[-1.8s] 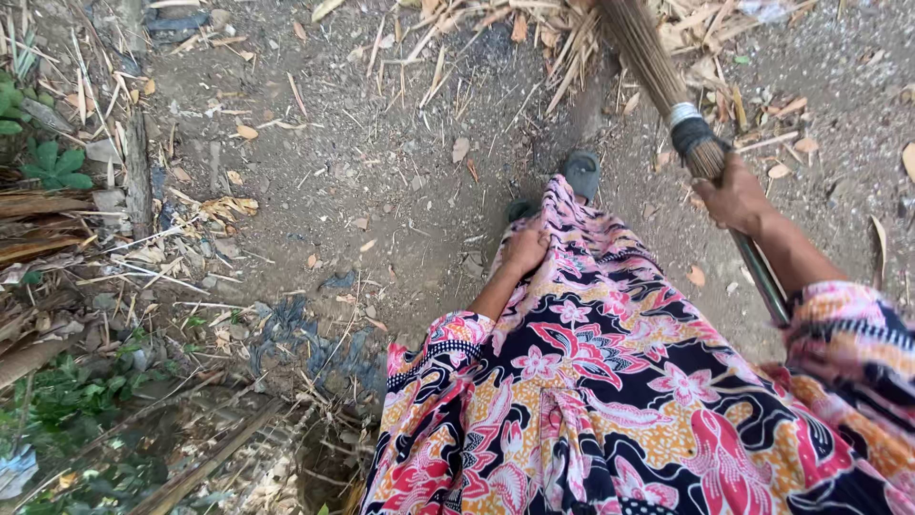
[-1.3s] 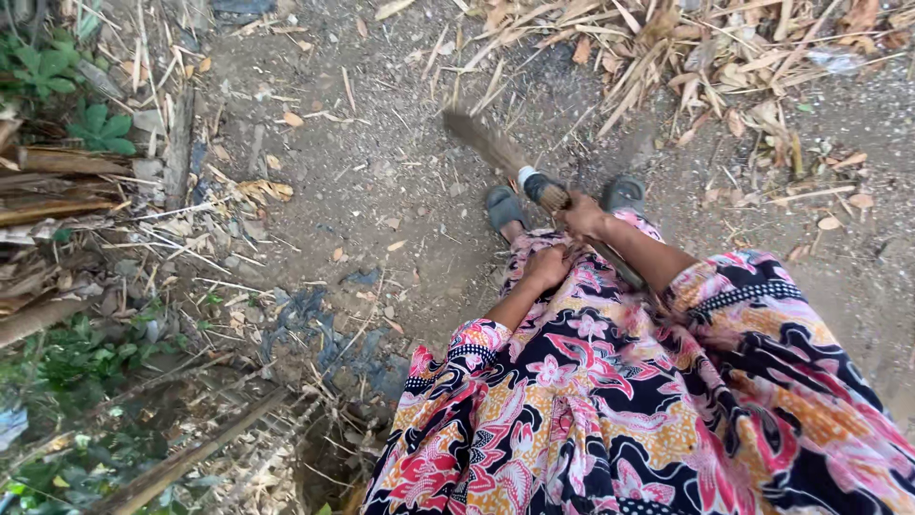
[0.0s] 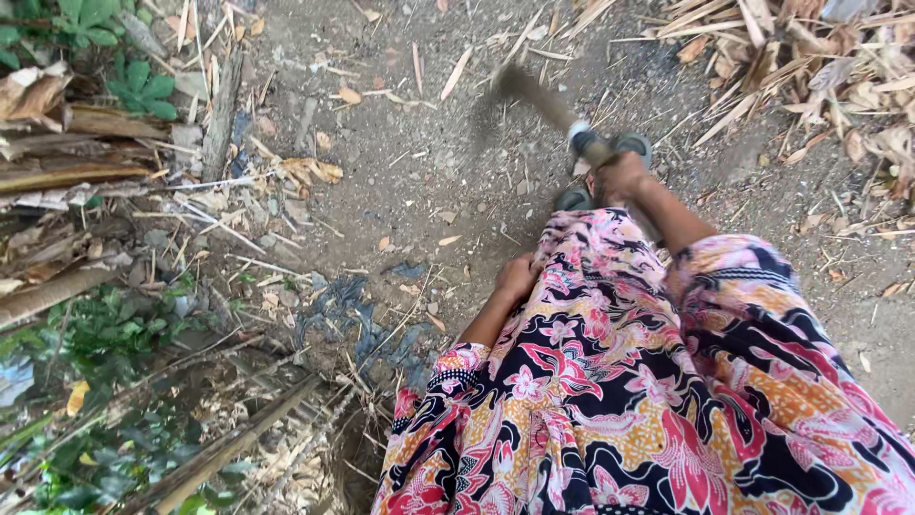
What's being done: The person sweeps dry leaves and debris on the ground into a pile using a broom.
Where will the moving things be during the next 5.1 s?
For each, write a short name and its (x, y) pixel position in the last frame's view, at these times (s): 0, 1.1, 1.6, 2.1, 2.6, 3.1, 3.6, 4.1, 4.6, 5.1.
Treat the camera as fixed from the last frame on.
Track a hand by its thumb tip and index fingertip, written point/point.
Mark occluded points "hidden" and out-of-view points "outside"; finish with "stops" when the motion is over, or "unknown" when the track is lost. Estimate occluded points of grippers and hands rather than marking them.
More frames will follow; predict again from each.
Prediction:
stick broom with taped handle: (575, 132) (531, 112) (559, 64) (448, 95) (476, 56) (497, 14) outside outside outside outside
left hand: (541, 264)/(536, 260) (587, 207)/(571, 214) (481, 202)/(475, 199) (467, 202)/(464, 195) (426, 222)/(426, 216) (498, 125)/(509, 135) (587, 67)/(594, 66) (631, 107)/(627, 114) outside (654, 53)/(648, 54)
right hand: (598, 176)/(605, 172) (568, 190)/(573, 186) (573, 148)/(579, 141) (475, 156)/(475, 157) (498, 131)/(500, 122) (515, 93)/(511, 92) (572, 18)/(570, 26) (601, 66)/(593, 54) outside (629, 17)/(628, 6)

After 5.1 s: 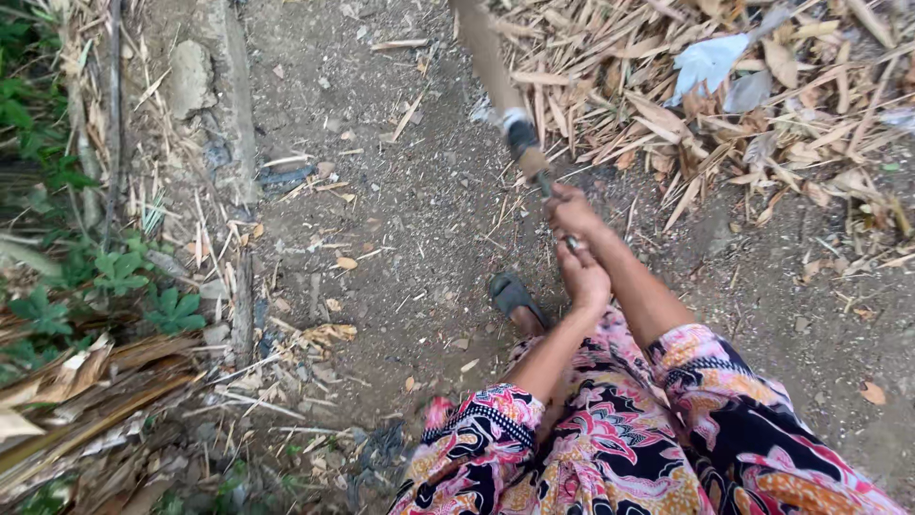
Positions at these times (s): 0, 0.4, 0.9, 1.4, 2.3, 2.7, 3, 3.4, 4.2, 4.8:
stick broom with taped handle: (515, 120) (467, 157) (465, 96) (552, 67) (613, 31) (529, 156) (576, 163) (586, 200) (663, 166) (892, 287)
left hand: (578, 241)/(575, 236) (520, 218)/(519, 211) (527, 193)/(502, 179) (583, 174)/(556, 151) (609, 144)/(594, 119) (608, 272)/(596, 257) (624, 282)/(606, 263) (696, 336)/(681, 321) (732, 337)/(720, 330) (779, 406)/(770, 415)
right hand: (549, 205)/(546, 193) (493, 205)/(489, 198) (501, 171)/(498, 157) (563, 138)/(562, 141) (601, 111)/(597, 105) (570, 234)/(565, 229) (597, 237)/(591, 233) (643, 290)/(633, 281) (691, 279)/(688, 267) (785, 333)/(789, 338)

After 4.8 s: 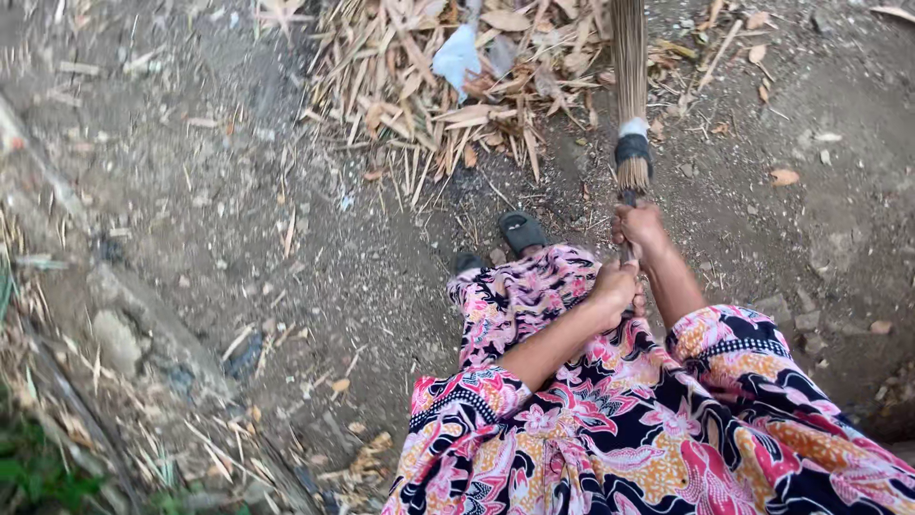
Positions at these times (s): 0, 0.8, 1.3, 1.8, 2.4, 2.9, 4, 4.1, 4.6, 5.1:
stick broom with taped handle: (632, 129) (526, 75) (574, 180) (612, 163) (677, 104) (810, 158) outside outside outside outside
left hand: (636, 261)/(635, 272) (519, 198)/(524, 204) (535, 257)/(531, 264) (559, 269)/(556, 280) (653, 249)/(651, 257) (747, 220)/(741, 231) (815, 120)/(804, 133) (815, 110)/(801, 116) outside outside
right hand: (613, 204)/(617, 206) (505, 156)/(508, 157) (529, 229)/(530, 232) (566, 220)/(569, 218) (642, 193)/(632, 201) (734, 189)/(737, 188) (759, 85)/(756, 88) (758, 62)/(748, 63) outside (870, 12)/(858, 19)

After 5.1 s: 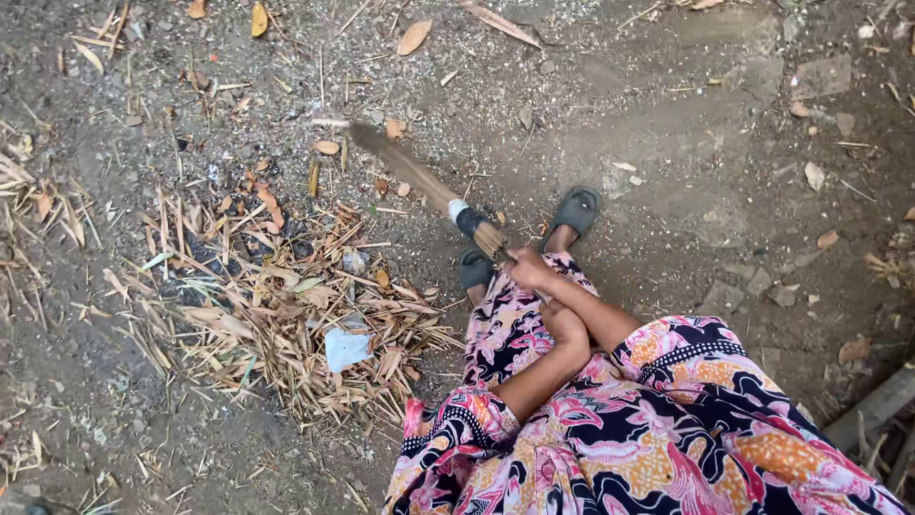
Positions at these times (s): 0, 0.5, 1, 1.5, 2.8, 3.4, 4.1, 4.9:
stick broom with taped handle: (457, 209) (489, 164) (512, 136) (603, 99) (639, 19) outside outside outside
left hand: (552, 283)/(564, 285) (581, 272)/(585, 272) (588, 267)/(594, 266) (619, 237)/(632, 255) (720, 138)/(716, 145) (773, 50)/(773, 66) (879, 2)/(862, 34) outside
right hand: (502, 263)/(504, 260) (531, 232)/(532, 233) (547, 220)/(544, 219) (598, 180)/(599, 184) (661, 106)/(655, 107) (757, 20)/(758, 17) outside outside

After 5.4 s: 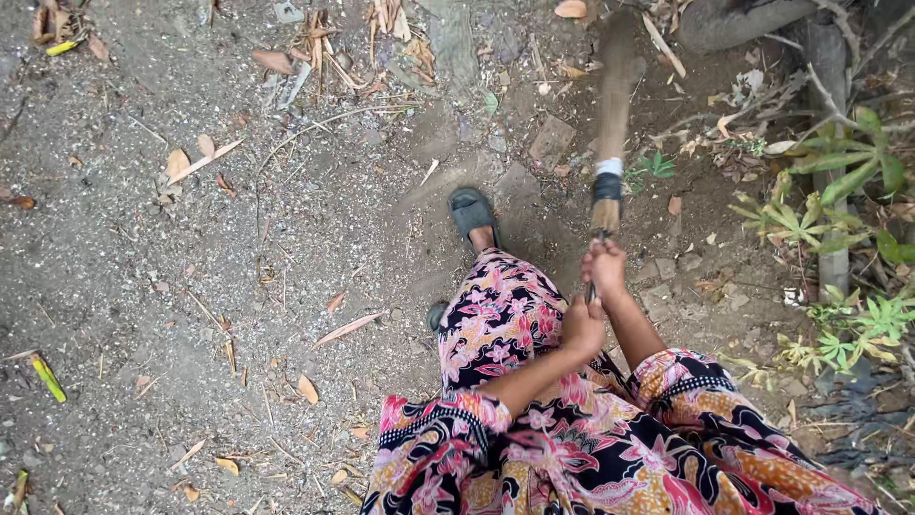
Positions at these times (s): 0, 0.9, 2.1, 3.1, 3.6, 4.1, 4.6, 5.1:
stick broom with taped handle: (609, 167) (644, 132) (462, 86) (415, 149) (382, 78) (416, 195) (450, 205) (412, 143)
left hand: (595, 300)/(590, 306) (618, 271)/(611, 264) (531, 180)/(538, 182) (542, 209)/(542, 207) (441, 153)/(459, 162) (539, 282)/(544, 275) (570, 287)/(580, 284) (485, 220)/(502, 221)
right hand: (593, 244)/(595, 245) (618, 217)/(616, 213) (497, 159)/(492, 160) (489, 195)/(488, 192) (424, 136)/(424, 128) (488, 245)/(496, 249) (520, 242)/(516, 260) (454, 186)/(455, 182)

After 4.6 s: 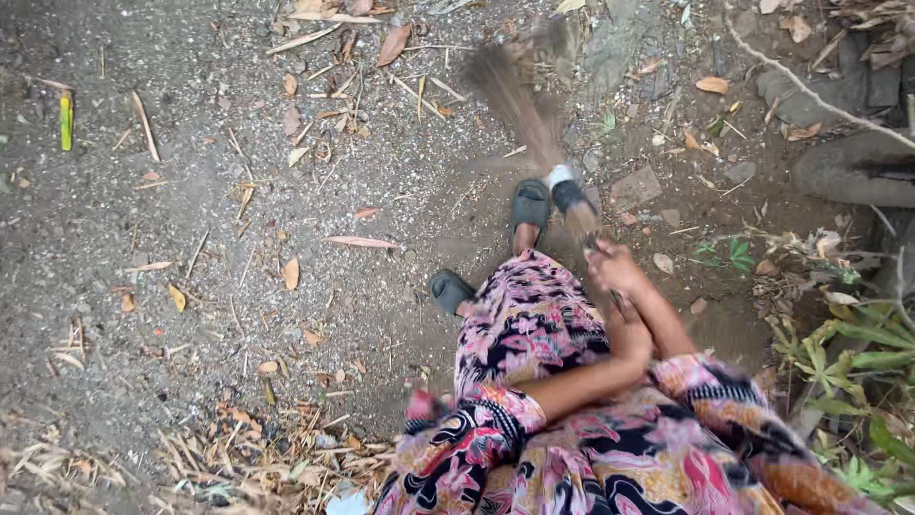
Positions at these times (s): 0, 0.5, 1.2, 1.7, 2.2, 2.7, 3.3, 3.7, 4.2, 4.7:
stick broom with taped handle: (559, 176) (558, 104) (551, 191) (419, 279) (458, 261) (544, 258) (528, 218) (678, 102) outside outside
left hand: (623, 302)/(628, 307) (581, 205)/(590, 217) (560, 297)/(570, 311) (507, 352)/(517, 356) (527, 345)/(541, 355) (558, 365)/(564, 385) (551, 344)/(555, 355) (627, 217)/(623, 232) (705, 84)/(695, 110) (670, 100)/(665, 117)
right hand: (597, 243)/(583, 256) (564, 165)/(565, 162) (551, 253)/(553, 252) (471, 324)/(470, 317) (495, 313)/(498, 300) (548, 314)/(550, 316) (536, 289)/(533, 285) (634, 175)/(632, 180) (687, 66)/(685, 67) (680, 52)/(674, 63)

